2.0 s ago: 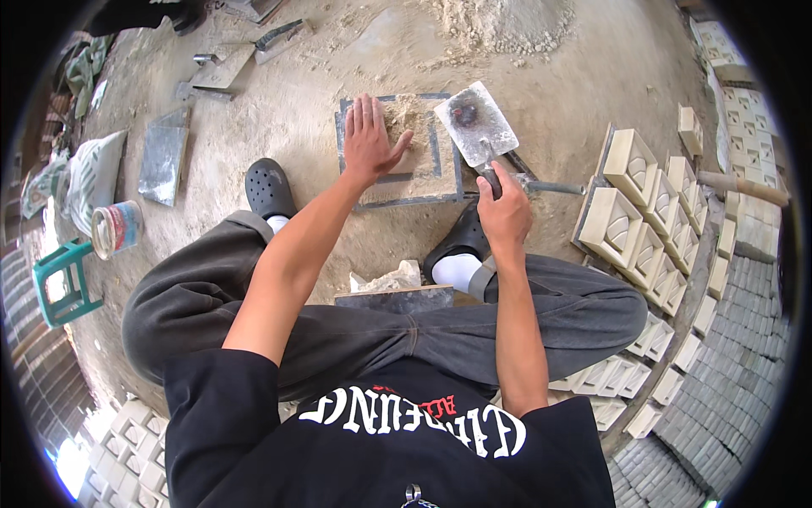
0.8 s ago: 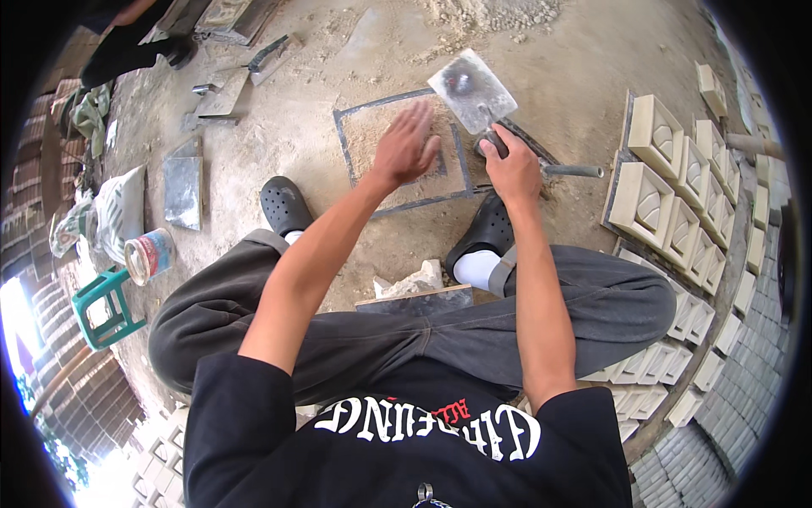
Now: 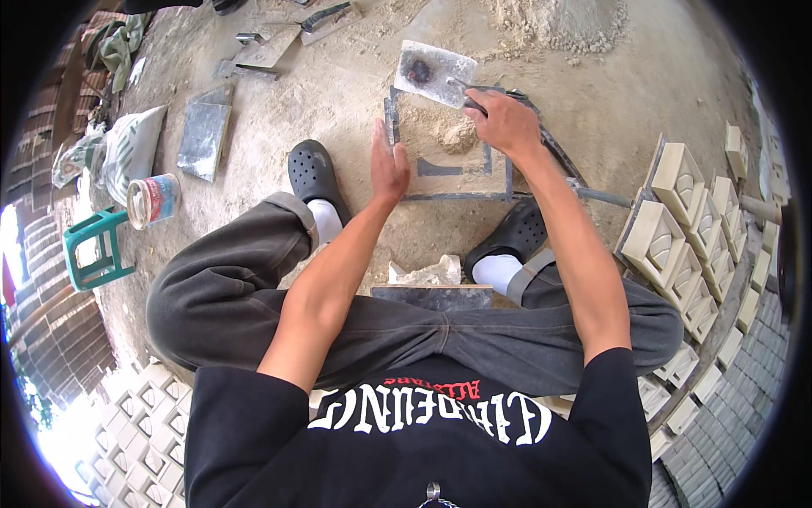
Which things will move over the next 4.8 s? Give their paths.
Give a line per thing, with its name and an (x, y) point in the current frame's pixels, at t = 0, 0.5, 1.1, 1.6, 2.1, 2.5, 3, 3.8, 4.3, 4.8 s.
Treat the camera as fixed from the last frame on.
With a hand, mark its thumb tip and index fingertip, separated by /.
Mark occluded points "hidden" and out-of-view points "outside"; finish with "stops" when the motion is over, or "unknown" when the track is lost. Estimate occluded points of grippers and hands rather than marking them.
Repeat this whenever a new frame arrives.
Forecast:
flat rectangular metal trowel: (436, 75) (421, 89) (418, 137) (510, 76) (551, 105) (571, 112) stops
green-handled metal tamping chisel: hidden (544, 180) (544, 180) (544, 180) (544, 180) (544, 180) (544, 180) (544, 180) (529, 161) (534, 131)
left hand: (400, 145)/(381, 122) (378, 140)/(366, 128) (356, 149)/(352, 137) (457, 168)/(412, 135) (481, 142)/(450, 104) (429, 145)/(405, 114) (411, 150)/(384, 127) (407, 184)/(381, 167) stops
right hand: (471, 111)/(471, 96) (463, 110)/(459, 96) (474, 142)/(462, 129) (552, 119)/(552, 102) (553, 128)/(560, 131) (566, 127)/(572, 135) (567, 123)/(579, 118) (544, 180)/(547, 177) (529, 167)/(538, 164) (541, 120)/(525, 122)

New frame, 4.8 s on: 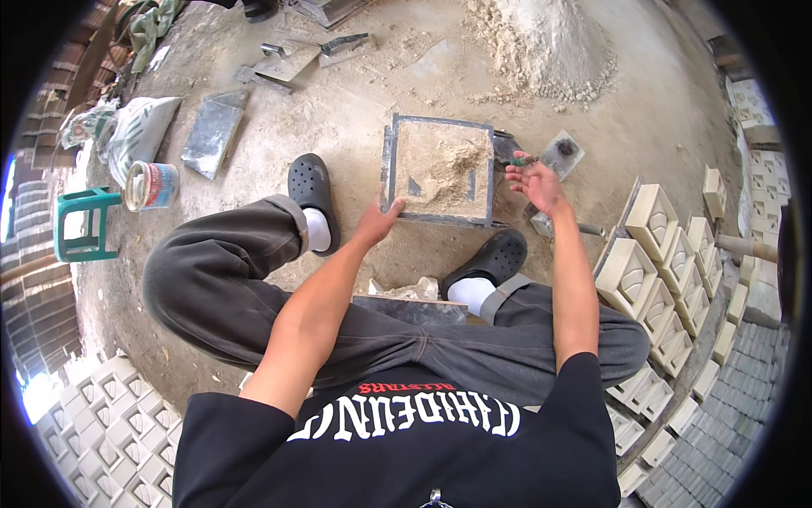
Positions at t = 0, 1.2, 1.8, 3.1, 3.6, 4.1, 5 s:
green-handled metal tamping chisel: (519, 161) (369, 183) (370, 192) (412, 187) (378, 187) (383, 188) (358, 183)
left hand: (403, 201)/(380, 186) (396, 181)/(399, 188) (416, 226)/(395, 200) (386, 219)/(419, 183) (384, 225)/(420, 183) (389, 228)/(423, 185) (380, 224)/(407, 174)
right hand: (527, 158)/(512, 159) (459, 163)/(465, 201) (455, 168)/(461, 204) (474, 170)/(476, 207) (459, 186)/(462, 220) (462, 192)/(466, 225) (440, 175)/(447, 210)

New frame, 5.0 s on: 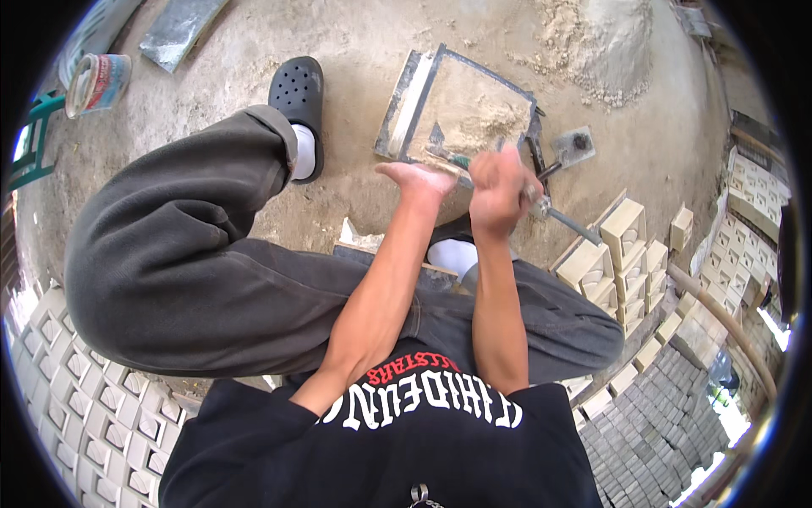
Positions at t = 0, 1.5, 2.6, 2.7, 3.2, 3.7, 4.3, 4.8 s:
green-handled metal tamping chisel: (464, 163) (451, 168) (550, 212) (552, 215) (562, 225) (533, 211) (483, 179) (479, 185)
left hand: (378, 165)/(426, 116) (356, 148)/(411, 114) (456, 166)/(393, 152) (464, 161)/(401, 154) (473, 186)/(432, 152) (438, 177)/(415, 118) (397, 168)/(446, 159) (391, 157)/(451, 132)
right hand: (503, 154)/(493, 193) (487, 144)/(476, 184) (598, 217)/(568, 242) (599, 219)/(569, 243) (605, 229)/(576, 251) (576, 199)/(549, 226) (526, 159)/(512, 196) (522, 168)/(509, 206)

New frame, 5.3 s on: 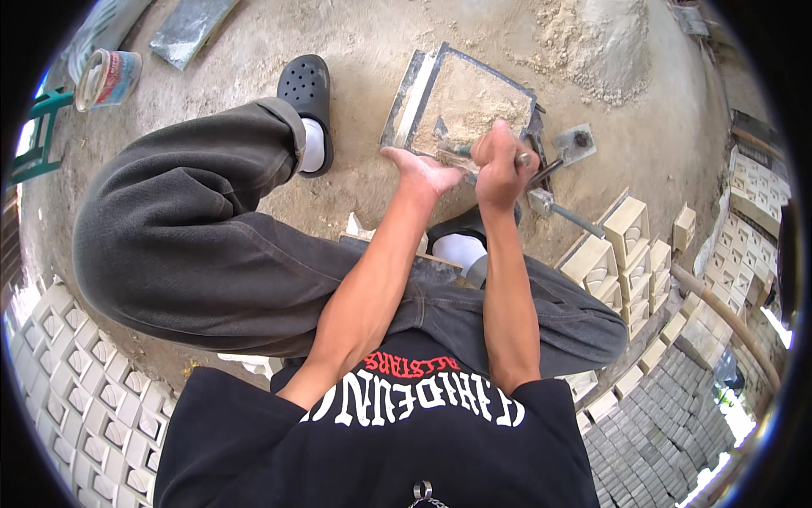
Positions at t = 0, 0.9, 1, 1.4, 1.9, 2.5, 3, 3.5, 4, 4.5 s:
green-handled metal tamping chisel: (467, 152) (447, 144) (443, 143) (442, 147) (442, 151) (472, 159) (483, 164) (486, 165) (568, 185) (553, 179)
left hand: (383, 144)/(443, 112) (371, 135)/(429, 108) (376, 133)/(431, 114) (364, 137)/(426, 117) (359, 132)/(422, 123) (360, 128)/(423, 145) (395, 123)/(459, 120) (412, 121)/(454, 132) (486, 163)/(497, 132) (436, 167)/(441, 118)
right hand: (507, 126)/(498, 167) (478, 115)/(469, 155) (471, 116)/(463, 155) (474, 122)/(469, 161) (476, 122)/(472, 163) (505, 134)/(492, 170) (516, 142)/(505, 179) (523, 147)/(508, 181) (624, 201)/(596, 224) (606, 182)/(580, 209)

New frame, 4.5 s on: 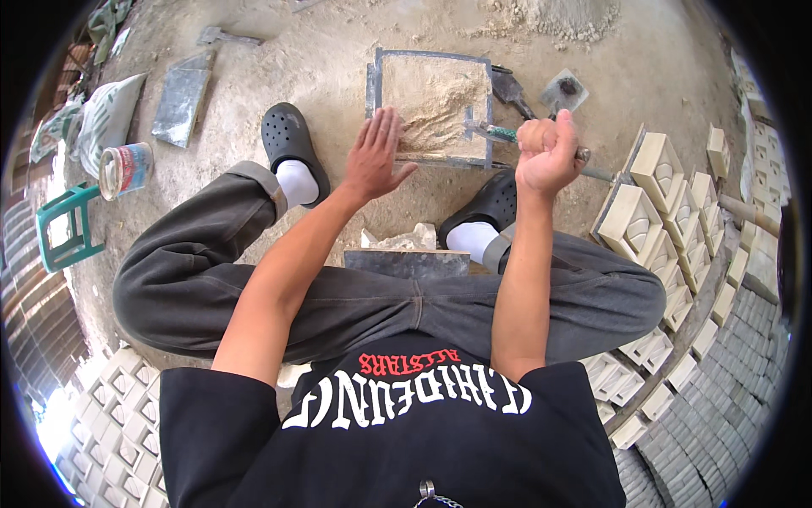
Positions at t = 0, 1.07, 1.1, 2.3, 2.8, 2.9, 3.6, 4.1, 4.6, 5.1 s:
green-handled metal tamping chisel: (507, 135) (427, 146) (425, 147) (394, 143) (384, 137) (381, 145) (406, 151) (501, 129) (514, 134) (527, 138)
left hand: (417, 166)/(404, 120) (395, 152)/(350, 124) (389, 147)/(346, 130) unknown
right hand: (567, 114)/(552, 156) (451, 110)/(453, 152) (448, 111)/(450, 151) (410, 109)/(415, 145) (403, 103)/(409, 144) (407, 103)/(412, 146) (426, 111)/(431, 154) (560, 113)/(540, 154) (574, 120)/(553, 158) (583, 121)/(564, 159)

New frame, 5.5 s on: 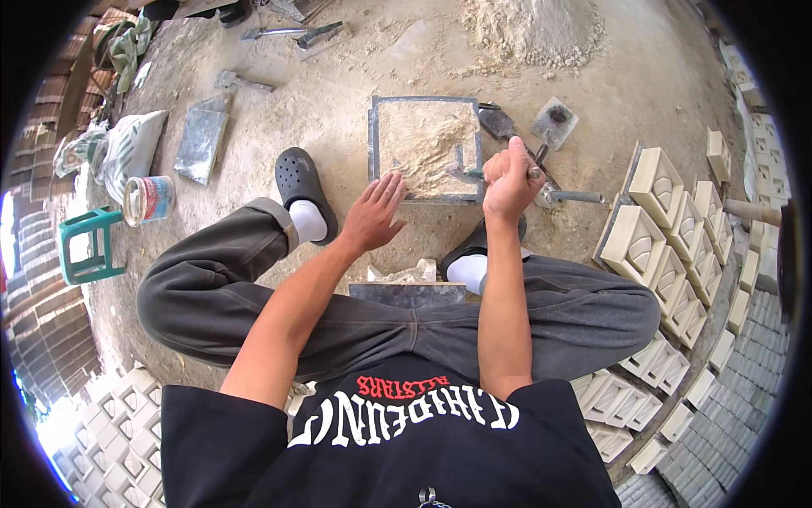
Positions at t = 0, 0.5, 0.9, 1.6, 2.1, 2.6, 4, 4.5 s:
green-handled metal tamping chisel: (477, 174) (463, 174) (443, 179) (415, 179) (398, 183) (459, 175) (525, 175) (534, 171)
left hand: (404, 221)/(402, 181) (408, 222)/(400, 181) (404, 212)/(389, 170) (390, 203)/(367, 167) (395, 212)/(361, 174) (429, 235)/(424, 189) (465, 157)/(468, 118) (467, 158)/(460, 118)
right hand: (518, 139)/(505, 178) (449, 154)/(452, 191) (424, 158)/(435, 193) (402, 156)/(408, 187) (394, 153)/(399, 187) (513, 147)/(503, 190) (593, 178)/(571, 198) (598, 159)/(575, 182)

